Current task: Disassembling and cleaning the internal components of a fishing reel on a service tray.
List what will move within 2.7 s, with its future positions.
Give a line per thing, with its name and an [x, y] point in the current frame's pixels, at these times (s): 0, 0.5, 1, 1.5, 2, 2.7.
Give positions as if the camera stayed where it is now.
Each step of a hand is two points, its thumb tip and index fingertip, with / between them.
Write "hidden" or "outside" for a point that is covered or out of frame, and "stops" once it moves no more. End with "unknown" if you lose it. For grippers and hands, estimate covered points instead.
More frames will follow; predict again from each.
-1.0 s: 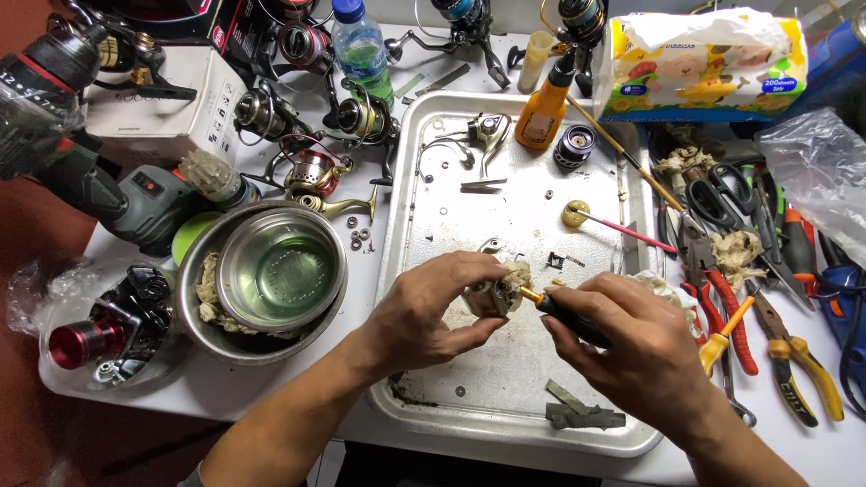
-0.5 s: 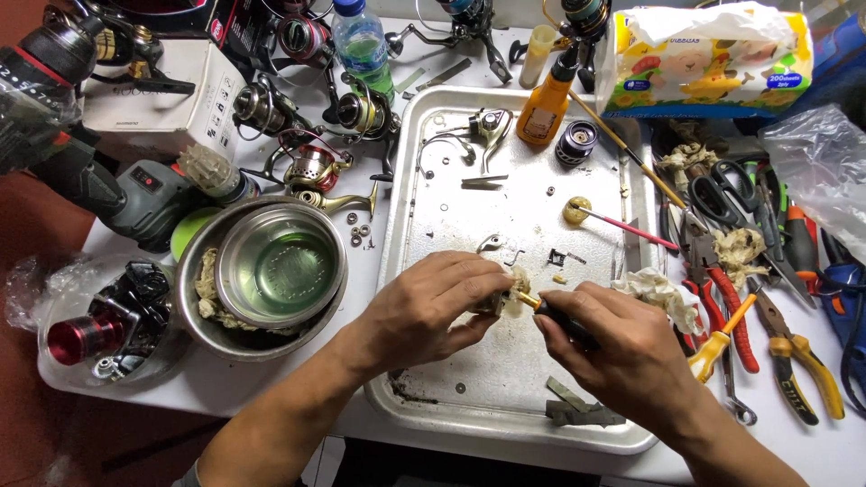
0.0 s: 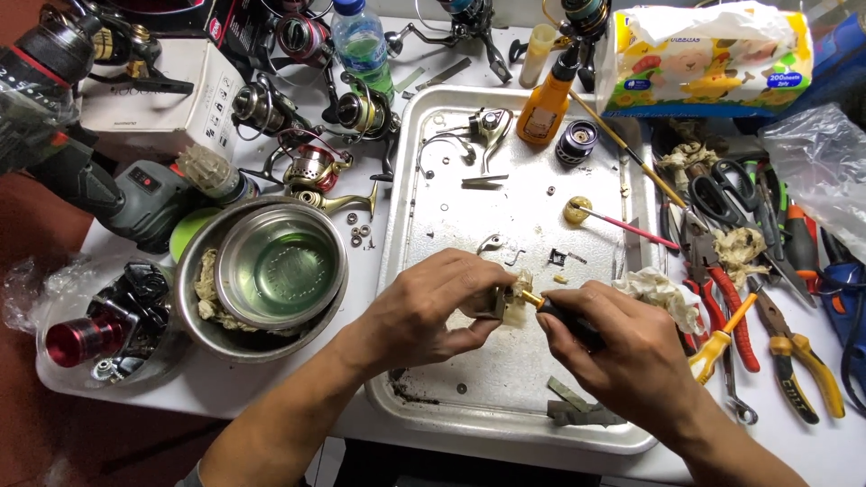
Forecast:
left hand: [498, 319]/[513, 276] [497, 318]/[513, 275] [498, 318]/[496, 255] [501, 312]/[507, 265] [505, 316]/[505, 254] [511, 318]/[514, 273]
right hand: [544, 322]/[547, 298] [542, 320]/[544, 298] [551, 330]/[556, 301] [540, 328]/[543, 303] [544, 330]/[547, 308] [550, 330]/[551, 317]

